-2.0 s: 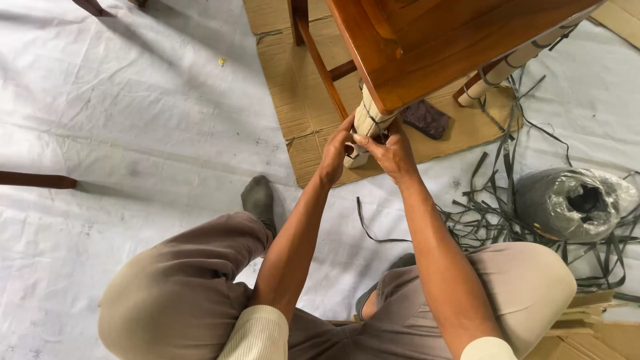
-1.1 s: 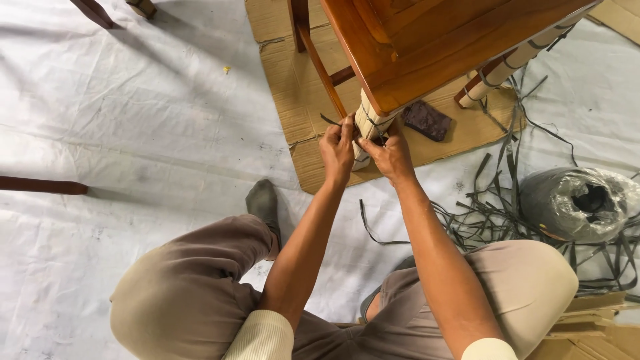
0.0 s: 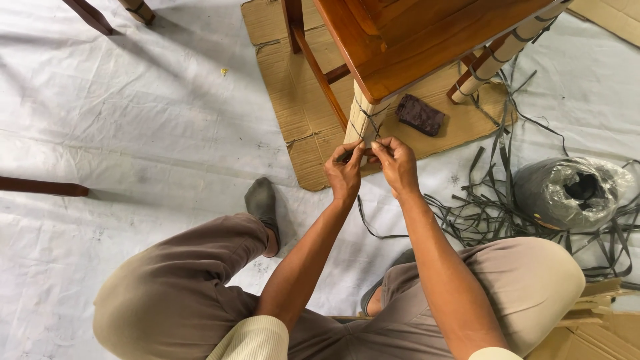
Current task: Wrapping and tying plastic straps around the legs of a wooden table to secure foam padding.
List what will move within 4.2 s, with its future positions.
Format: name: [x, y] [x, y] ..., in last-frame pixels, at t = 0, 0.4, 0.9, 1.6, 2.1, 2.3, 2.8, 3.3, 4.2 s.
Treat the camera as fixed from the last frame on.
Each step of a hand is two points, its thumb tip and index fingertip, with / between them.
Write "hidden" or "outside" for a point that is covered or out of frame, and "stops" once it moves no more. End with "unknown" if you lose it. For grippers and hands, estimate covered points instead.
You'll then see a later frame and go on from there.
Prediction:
left hand: [361, 145]/[359, 142] [363, 145]/[362, 145] [364, 147]/[364, 147] [366, 150]/[364, 148] [366, 151]/[366, 151] [367, 151]/[363, 150] [371, 162]/[370, 154] [361, 159]/[360, 154] [338, 135]/[344, 147]
right hand: [374, 143]/[371, 146] [377, 147]/[376, 146] [402, 131]/[402, 129] [374, 153]/[372, 148] [363, 162]/[366, 165] [381, 148]/[377, 149] [369, 142]/[371, 146] [367, 153]/[366, 151] [360, 153]/[362, 151]

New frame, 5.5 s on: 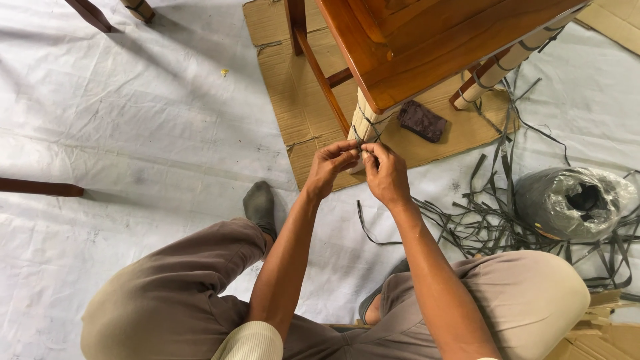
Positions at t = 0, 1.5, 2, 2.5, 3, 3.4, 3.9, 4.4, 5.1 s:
left hand: [352, 152]/[356, 143] [345, 134]/[338, 150] [334, 133]/[344, 139] [344, 139]/[347, 132] [345, 137]/[348, 146] [348, 135]/[349, 148] [343, 131]/[345, 140] [345, 121]/[349, 131] [345, 136]/[349, 147]
right hand: [365, 153]/[365, 147] [382, 148]/[386, 147] [375, 146]/[376, 150] [374, 152]/[372, 146] [376, 152]/[374, 149] [373, 152]/[368, 154] [373, 154]/[369, 156] [373, 155]/[367, 156] [373, 157]/[365, 150]

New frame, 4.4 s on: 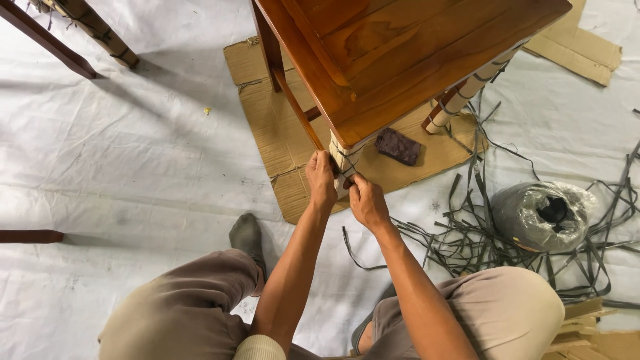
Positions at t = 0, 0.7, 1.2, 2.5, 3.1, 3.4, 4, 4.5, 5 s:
left hand: [324, 151]/[329, 161] [325, 167]/[329, 177] [339, 178]/[341, 182] [338, 171]/[335, 170] stops
right hand: [353, 183]/[348, 184] [353, 184]/[346, 178] [348, 181]/[341, 174] [346, 181]/[344, 178] [345, 181]/[343, 175] [344, 178]/[343, 177] [345, 174]/[344, 176] stops

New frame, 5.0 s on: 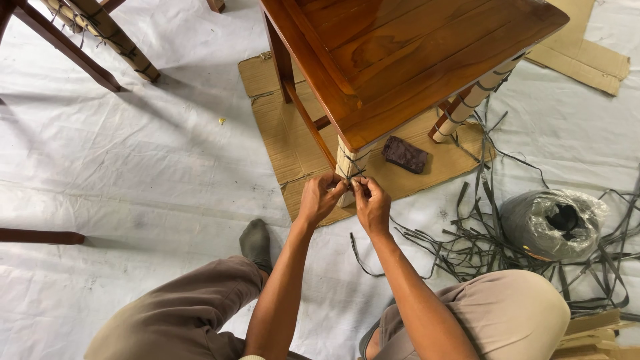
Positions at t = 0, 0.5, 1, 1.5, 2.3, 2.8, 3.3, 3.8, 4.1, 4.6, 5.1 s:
left hand: [343, 182]/[342, 184] [347, 176]/[345, 181] [339, 173]/[348, 184] [345, 182]/[347, 187] [344, 183]/[343, 176] [344, 181]/[343, 177] [340, 174]/[337, 174] [337, 171]/[336, 172] [338, 172]/[337, 172] [346, 180]/[342, 179] [345, 178]/[342, 178]
right hand: [353, 182]/[352, 181] [355, 189]/[351, 179] [353, 184]/[348, 180] [354, 182]/[347, 181] [353, 181]/[347, 181] [353, 184]/[349, 180] [354, 189]/[354, 195] [350, 196]/[352, 206] [351, 200]/[351, 207] stops

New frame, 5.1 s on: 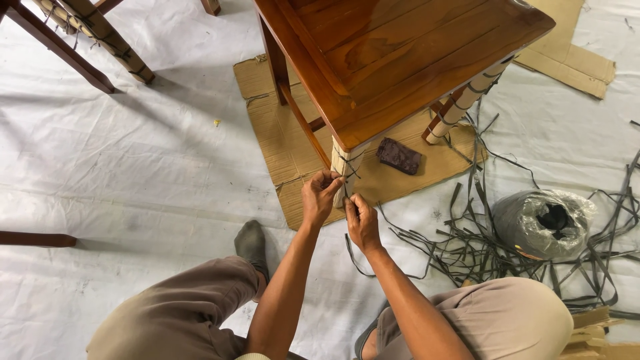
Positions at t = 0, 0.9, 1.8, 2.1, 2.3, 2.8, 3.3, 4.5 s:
left hand: [342, 178]/[339, 177] [343, 180]/[344, 186] [345, 181]/[337, 186] [345, 183]/[336, 190] [347, 188]/[340, 194] [364, 232]/[357, 232] [363, 247]/[356, 246] [383, 280]/[380, 270]
right hand: [346, 199]/[350, 210] [346, 202]/[345, 207] [342, 208]/[343, 212] [348, 218]/[352, 227] [356, 224]/[361, 234] [375, 259]/[381, 251] [379, 257]/[386, 251] [403, 252]/[405, 245]

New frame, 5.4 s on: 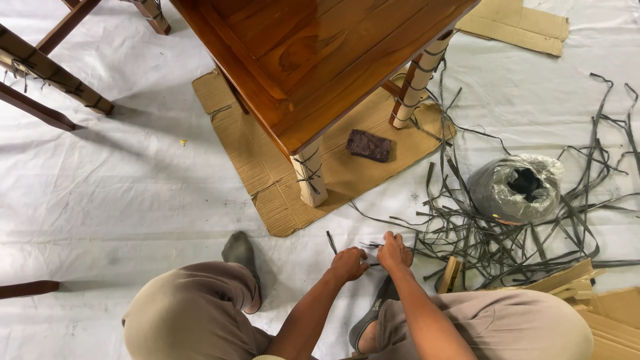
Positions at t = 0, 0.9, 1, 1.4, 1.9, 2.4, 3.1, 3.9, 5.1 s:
black plastic strap: [374, 245] [339, 238] [336, 239] [334, 241] [361, 217] [340, 233] [337, 240] [369, 211] [364, 199]
left hand: [367, 267]/[364, 259] [337, 235]/[340, 239] [328, 232]/[333, 239] [317, 230]/[328, 239] [334, 246]/[330, 243] [336, 226]/[337, 228] [313, 216]/[318, 220] [310, 230]/[305, 224] [313, 191]/[300, 172]
right hand: [381, 247]/[385, 238] [344, 244]/[346, 244] [341, 244]/[342, 243] [344, 239]/[350, 244] [365, 221]/[365, 224] [341, 234]/[341, 231] [340, 235]/[345, 240] [377, 211]/[375, 219] [375, 206]/[373, 212]

